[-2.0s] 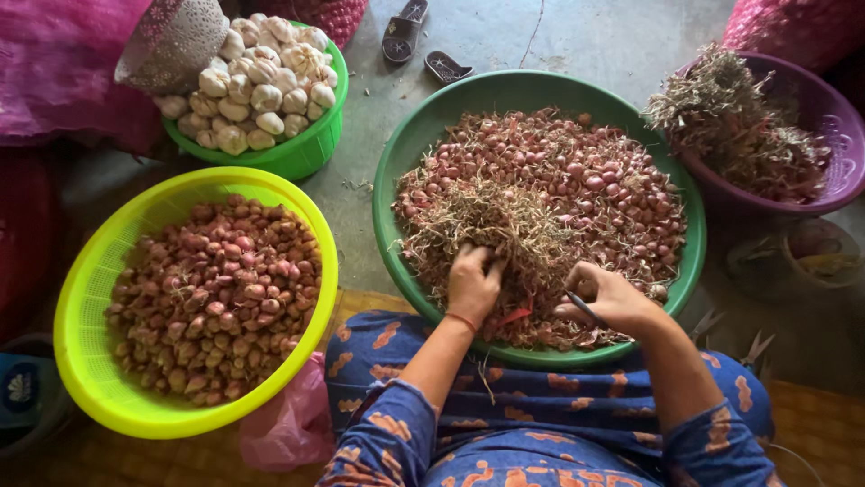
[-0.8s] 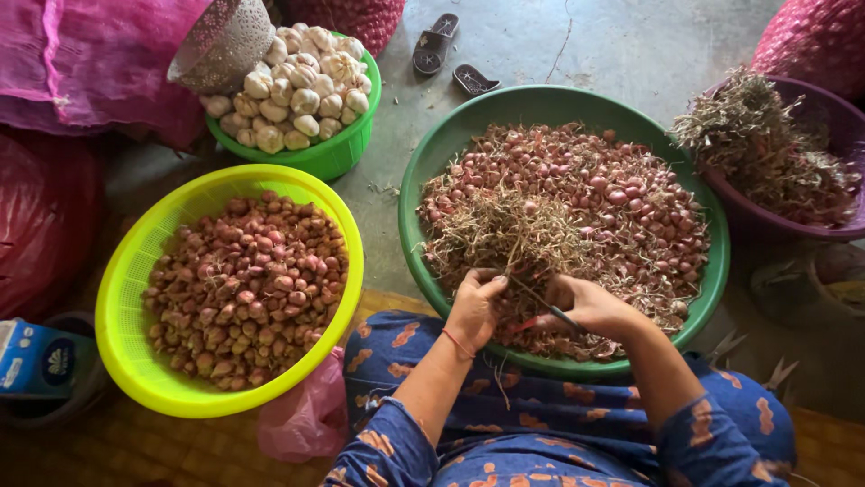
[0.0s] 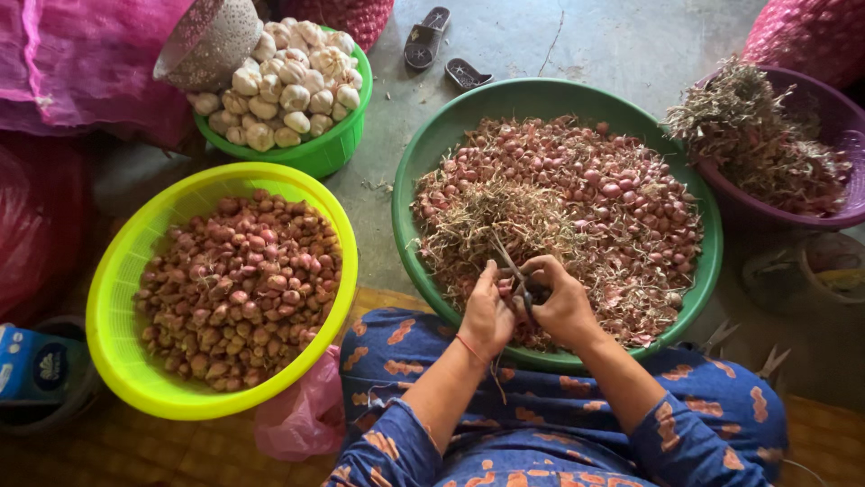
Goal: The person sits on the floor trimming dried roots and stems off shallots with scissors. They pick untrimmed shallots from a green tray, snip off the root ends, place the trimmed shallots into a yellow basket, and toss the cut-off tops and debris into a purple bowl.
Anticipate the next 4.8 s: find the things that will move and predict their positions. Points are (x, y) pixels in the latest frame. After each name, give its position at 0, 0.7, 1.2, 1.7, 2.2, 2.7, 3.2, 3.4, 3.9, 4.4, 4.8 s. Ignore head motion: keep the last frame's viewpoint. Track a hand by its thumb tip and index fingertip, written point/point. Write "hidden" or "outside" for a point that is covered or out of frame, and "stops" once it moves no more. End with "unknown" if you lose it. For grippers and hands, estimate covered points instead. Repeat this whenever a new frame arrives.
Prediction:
black-handled scissors: (519, 277) (566, 280) (572, 302) (574, 295) (585, 223) (524, 215) (515, 276) (556, 293) (541, 299) (541, 299) (549, 229)
bundle of dried shallot stems tied with red string: (496, 234) (498, 235) (500, 231) (503, 226) (523, 235) (493, 232) (501, 235) stops
left hand: (489, 260)/(512, 268) (526, 279)/(524, 272) (529, 275)/(525, 272) (533, 252)/(530, 250) (505, 179)/(511, 171) (505, 245)/(505, 236) (501, 272)/(502, 267) (487, 269)/(485, 262) (496, 279)/(482, 266) (497, 283)/(488, 275) (506, 237)/(500, 234)
right hand: (514, 298)/(524, 268) (547, 284)/(567, 258) (555, 314)/(566, 296) (557, 306)/(566, 284) (564, 227)/(584, 202) (523, 226)/(530, 196) (512, 289)/(523, 251) (538, 308)/(547, 282) (523, 311)/(536, 298) (532, 319)/(545, 300) (544, 243)/(558, 215)

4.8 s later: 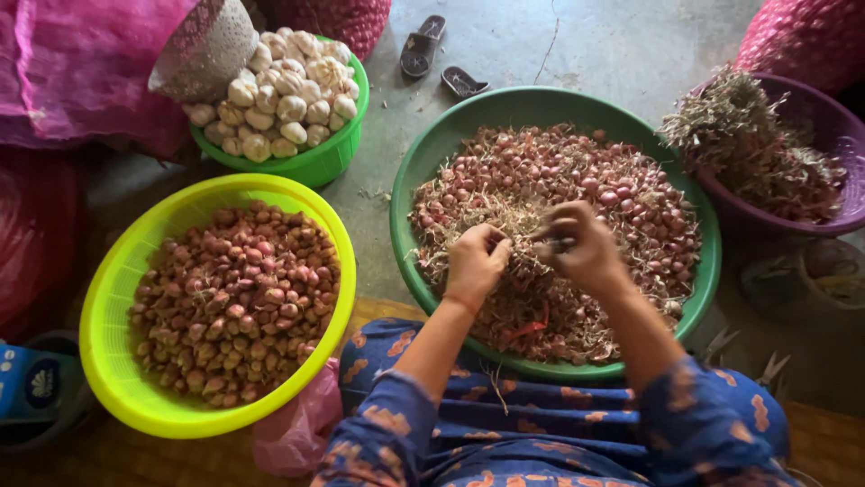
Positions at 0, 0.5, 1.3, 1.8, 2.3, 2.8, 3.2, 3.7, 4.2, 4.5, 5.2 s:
black-handled scissors: (549, 239) (553, 256) (546, 314) (529, 304) (546, 291) (540, 258) (556, 267) (607, 230) (617, 213) (609, 269) hidden
bundle of dried shallot stems tied with red string: (500, 250) (505, 248) (500, 249) (498, 248) (499, 246) (490, 253) (491, 261) (491, 261) (520, 221) (508, 195) (509, 186)
left hand: (505, 248)/(499, 244) (495, 268)/(485, 258) (474, 274)/(472, 267) (486, 283)/(480, 275) (474, 274)/(469, 269) (439, 268)/(442, 267) (400, 273)/(402, 270) (412, 258)/(390, 221) (483, 244)/(474, 224) (485, 254)/(487, 222) (484, 218)/(507, 211)
right hand: (543, 254)/(558, 225) (536, 259)/(552, 230) (533, 334)/(543, 308) (519, 318)/(529, 307) (539, 317)/(550, 293) (543, 286)/(546, 257) (569, 297)/(570, 264) (589, 253)/(608, 224) (595, 222)/(629, 194) (601, 289)/(627, 269) (592, 273)/(572, 250)

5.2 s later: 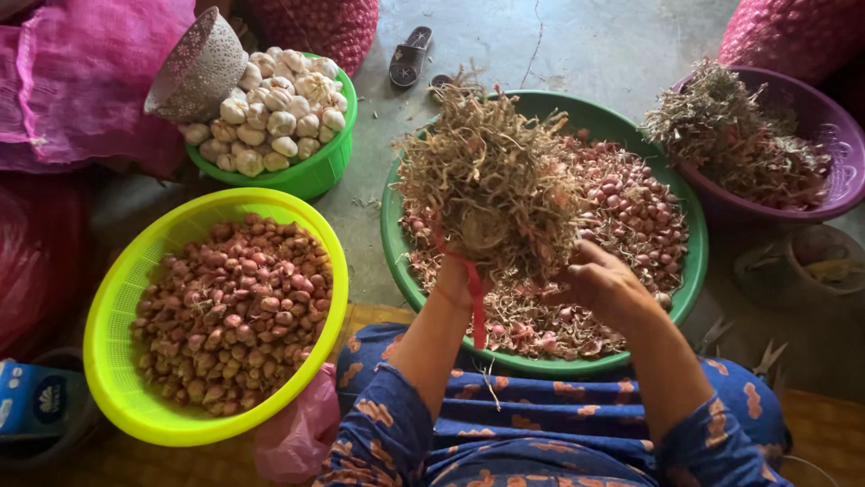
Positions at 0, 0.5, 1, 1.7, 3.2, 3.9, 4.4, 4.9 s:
bundle of dried shallot stems tied with red string: (489, 187) (487, 198) (487, 204) (443, 219) (515, 238) (507, 253) (495, 253) (501, 258)
left hand: (468, 220)/(491, 212) (471, 220)/(491, 215) (476, 226)/(496, 217) (458, 233)/(476, 229) (473, 235)/(453, 219) (525, 247)/(520, 229) (528, 261)/(532, 251) (535, 260)/(536, 253)
right hand: (573, 267)/(554, 245) (552, 297)/(541, 284) (557, 292)/(557, 293) (488, 273)/(486, 256) (556, 260)/(564, 224) (555, 251)/(548, 229) (525, 265)/(523, 250) (543, 240)/(534, 259)

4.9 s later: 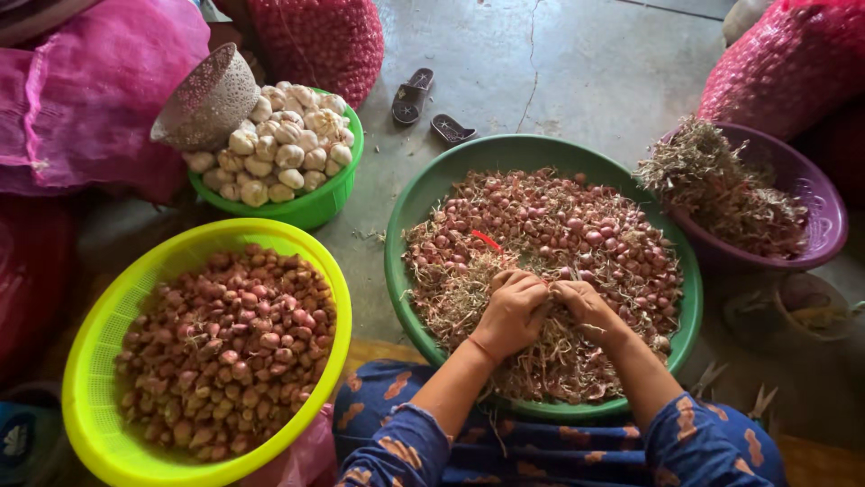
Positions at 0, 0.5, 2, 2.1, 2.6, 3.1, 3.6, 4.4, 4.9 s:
bundle of dried shallot stems tied with red string: (511, 300) (512, 299) (524, 278) (517, 284) (523, 285) (520, 290) (522, 271) (546, 268) (560, 274)
left hand: (546, 304)/(547, 296) (528, 294)/(523, 296) (475, 270)/(504, 263) (475, 270)/(506, 262) (481, 265)/(515, 253) (492, 265)/(522, 253) (471, 265)/(489, 250) (504, 276)/(497, 259) (522, 277)/(522, 259)
right hand: (551, 282)/(541, 301) (550, 269)/(549, 283) (551, 299)/(566, 271) (555, 291)/(559, 275) (570, 296)/(572, 272) (571, 293)/(567, 283) (596, 275)/(592, 248) (558, 280)/(577, 263) (576, 282)/(591, 263)

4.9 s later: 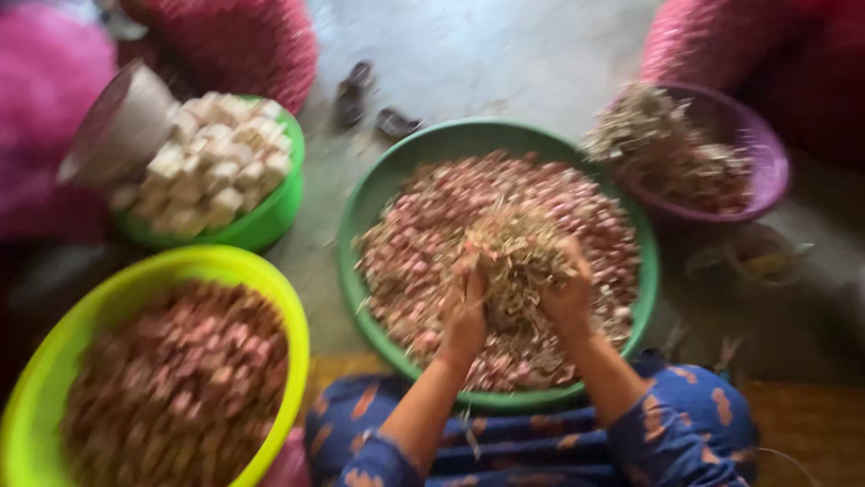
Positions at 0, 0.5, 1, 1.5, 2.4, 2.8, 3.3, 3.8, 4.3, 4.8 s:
black-handled scissors: (553, 306) (553, 306) (548, 299) (552, 253) (426, 275) (433, 284) (440, 288) (432, 288) (435, 290) (530, 321)
bundle of dried shallot stems tied with red string: (516, 262) (737, 128) (696, 160) stops
left hand: (473, 275)/(472, 255) (462, 244)/(450, 223) (494, 310)/(479, 267) (471, 335)/(478, 284) (422, 259)/(426, 258) (426, 268)/(429, 268) (435, 270)/(430, 258) (418, 270)/(423, 271) (429, 271)/(431, 278) (516, 300)/(509, 298)
right hand: (527, 272)/(539, 251) (719, 129)/(751, 107) (550, 318)/(558, 293) (553, 257)/(548, 241) (487, 258)/(479, 243) (457, 262)/(439, 251) (516, 301)/(494, 277) (429, 301)/(410, 291) (494, 317)/(486, 315) (518, 334)/(515, 307)

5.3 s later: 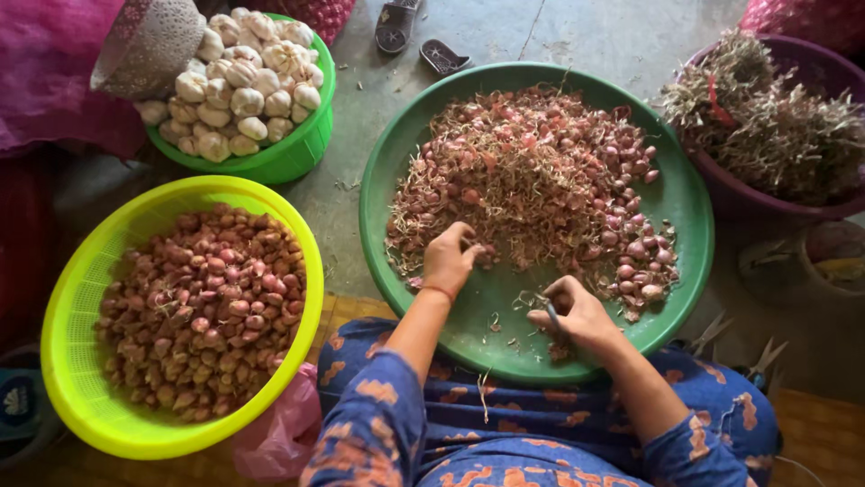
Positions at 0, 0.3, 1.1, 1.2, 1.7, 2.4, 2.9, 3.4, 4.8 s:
black-handled scissors: (551, 313) (530, 316) (558, 308) (554, 309) (548, 318) (558, 293) (586, 287) (788, 193) (557, 319)
left hand: (480, 248)/(476, 240) (500, 279)/(493, 270) (492, 252)/(490, 242) (500, 257)/(491, 249) (518, 286)/(510, 278) (544, 294)/(542, 290) (541, 302)/(541, 297) (524, 294)/(540, 280) (518, 284)/(519, 281)
right hand: (533, 316)/(546, 297) (515, 330)/(529, 310) (538, 310)/(554, 297) (534, 316)/(552, 302) (532, 325)/(550, 315) (550, 311)/(565, 277) (556, 301)/(574, 272) (765, 188)/(805, 171) (546, 343)/(559, 315)

